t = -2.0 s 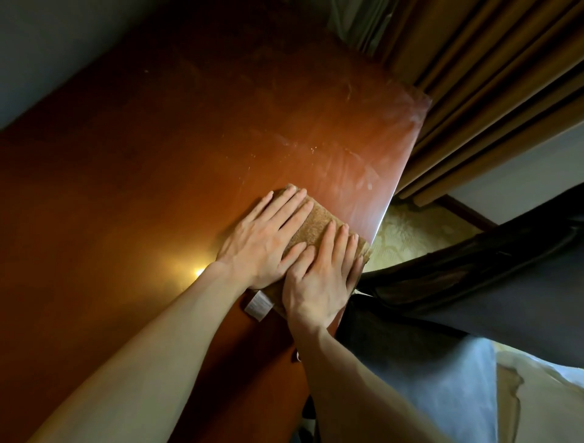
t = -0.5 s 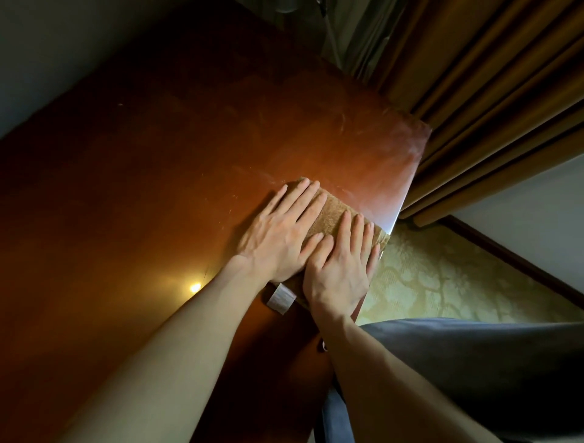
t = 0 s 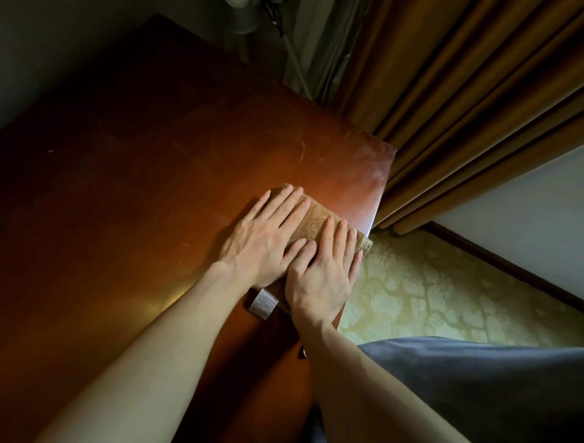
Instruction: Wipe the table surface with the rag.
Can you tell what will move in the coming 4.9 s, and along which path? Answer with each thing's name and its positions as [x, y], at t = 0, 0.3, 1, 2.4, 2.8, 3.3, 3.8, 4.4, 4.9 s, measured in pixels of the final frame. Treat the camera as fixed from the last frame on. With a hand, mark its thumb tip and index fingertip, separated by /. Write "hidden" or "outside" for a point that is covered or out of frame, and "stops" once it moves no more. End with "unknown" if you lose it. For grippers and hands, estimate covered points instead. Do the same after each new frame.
brown folded rag: [299, 247] [311, 226] [326, 193] [348, 147] [349, 140] [347, 138] [336, 169] [271, 256] [186, 347]
left hand: [303, 234]/[303, 196] [313, 214]/[313, 179] [328, 184]/[327, 151] [350, 130]/[345, 105] [351, 123]/[346, 100] [350, 126]/[343, 101] [339, 162]/[327, 133] [268, 248]/[259, 209] [176, 344]/[172, 286]
right hand: [315, 244]/[338, 218] [325, 224]/[346, 200] [338, 191]/[356, 172] [361, 135]/[373, 123] [363, 127]/[375, 113] [360, 130]/[372, 113] [348, 164]/[359, 142] [280, 255]/[300, 220] [194, 347]/[222, 295]

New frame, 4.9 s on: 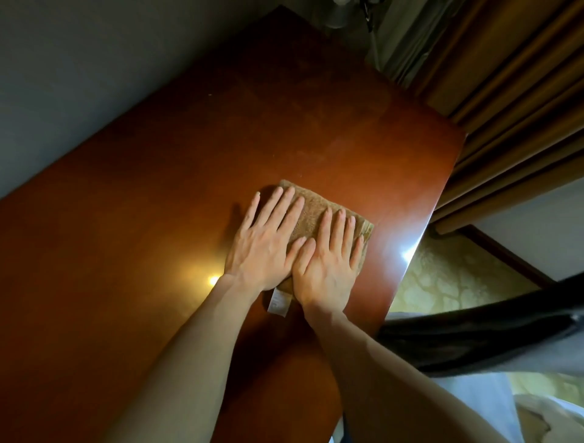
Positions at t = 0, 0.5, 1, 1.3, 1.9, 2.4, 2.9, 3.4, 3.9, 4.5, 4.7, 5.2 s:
brown folded rag: [307, 241] [270, 284] [280, 258] [297, 217] [324, 152] [346, 109] [363, 83] [365, 75] [363, 101] [317, 190] [286, 232] [254, 282]
left hand: [306, 232]/[299, 197] [267, 277]/[258, 235] [279, 249]/[273, 209] [298, 209]/[296, 172] [328, 144]/[327, 112] [349, 96]/[346, 74] [365, 70]/[363, 50] [368, 61]/[365, 41] [364, 91]/[354, 68] [316, 181]/[305, 148] [284, 223]/[274, 186] [248, 274]/[240, 232]
right hand: [315, 239]/[333, 211] [279, 281]/[297, 247] [291, 258]/[309, 223] [308, 218]/[326, 189] [334, 152]/[354, 134] [356, 103]/[372, 88] [373, 74]/[386, 62] [377, 66]/[387, 55] [372, 93]/[382, 76] [324, 184]/[338, 159] [292, 228]/[310, 199] [260, 278]/[279, 243]

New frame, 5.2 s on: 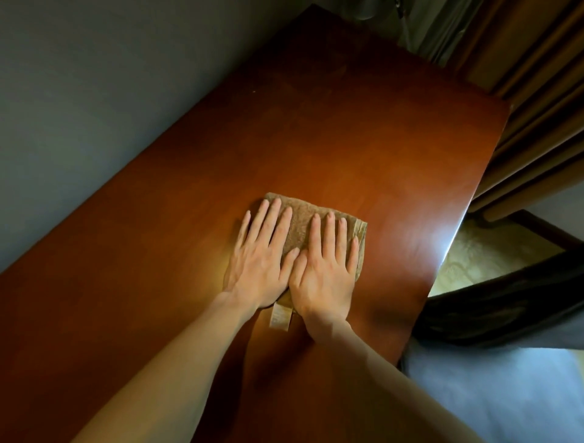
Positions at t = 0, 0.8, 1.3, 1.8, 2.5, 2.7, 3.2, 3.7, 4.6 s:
brown folded rag: [301, 254] [303, 215] [305, 170] [313, 127] [326, 77] [328, 70] [335, 48] [335, 40] [334, 31]
left hand: [297, 245]/[287, 210] [301, 210]/[298, 174] [304, 164]/[301, 131] [311, 121]/[309, 92] [327, 68]/[325, 46] [329, 62]/[327, 40] [332, 36]/[329, 20] [331, 33]/[328, 12] [331, 22]/[326, 3]
right hand: [307, 250]/[323, 218] [310, 215]/[330, 187] [312, 169]/[332, 144] [318, 125]/[337, 104] [332, 70]/[350, 56] [335, 65]/[352, 50] [340, 41]/[354, 28] [341, 33]/[353, 17] [340, 23]/[350, 7]

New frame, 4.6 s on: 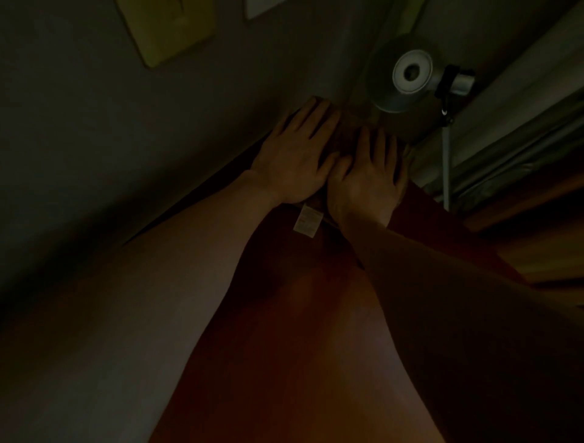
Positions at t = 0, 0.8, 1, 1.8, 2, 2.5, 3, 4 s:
brown folded rag: [339, 160] [341, 167] [341, 195] outside outside outside outside [213, 221]
left hand: [336, 150]/[333, 111] [336, 163]/[325, 118] [336, 190]/[321, 143] outside/[247, 372] outside outside outside/[95, 399] [197, 204]/[182, 156]
right hand: [350, 156]/[372, 125] [349, 164]/[365, 133] [349, 192]/[363, 157] outside/[310, 386] outside outside outside/[169, 403] [212, 206]/[231, 163]

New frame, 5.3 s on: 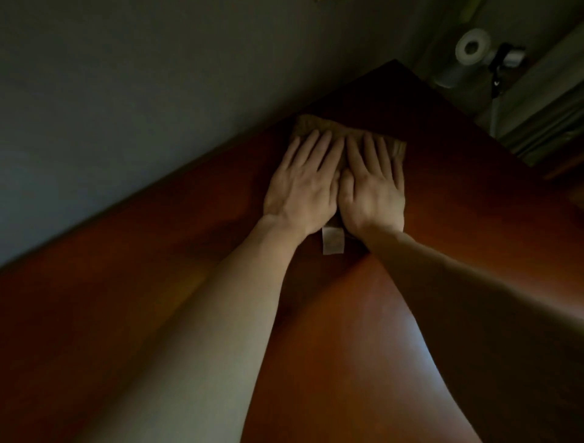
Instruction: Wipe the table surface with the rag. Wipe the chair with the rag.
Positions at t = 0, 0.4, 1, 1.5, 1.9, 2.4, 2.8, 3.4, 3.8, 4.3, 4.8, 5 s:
brown folded rag: [342, 178] [326, 333] outside outside outside outside hidden hidden hidden hidden hidden hidden
left hand: [337, 170]/[336, 138] [320, 339]/[322, 279] outside outside outside outside unknown
right hand: [348, 167]/[353, 135] [335, 330]/[346, 274] outside outside outside outside unknown

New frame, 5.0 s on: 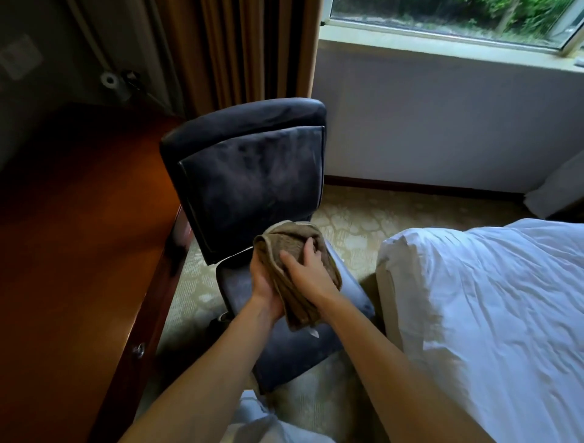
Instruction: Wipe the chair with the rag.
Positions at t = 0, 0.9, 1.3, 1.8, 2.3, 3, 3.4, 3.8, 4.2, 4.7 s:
brown folded rag: [296, 269] [305, 255] [301, 243] [329, 251] [373, 258] [347, 236] [297, 189] [289, 146] [239, 85] [197, 123]
left hand: [263, 241]/[301, 241] [265, 226]/[295, 229] [266, 224]/[298, 217] [291, 225]/[325, 223] [345, 211]/[372, 221] [231, 214]/[245, 219] [181, 161]/[199, 168] [169, 155]/[187, 158] [147, 135]/[157, 138] [155, 143]/[170, 153]
right hand: [283, 249]/[311, 235] [346, 210]/[340, 221] [320, 218]/[318, 210] [341, 223]/[348, 207] [372, 232]/[366, 231] [351, 214]/[348, 213] [300, 166]/[299, 166] [288, 122]/[293, 114] [229, 91]/[242, 54] [173, 161]/[165, 121]

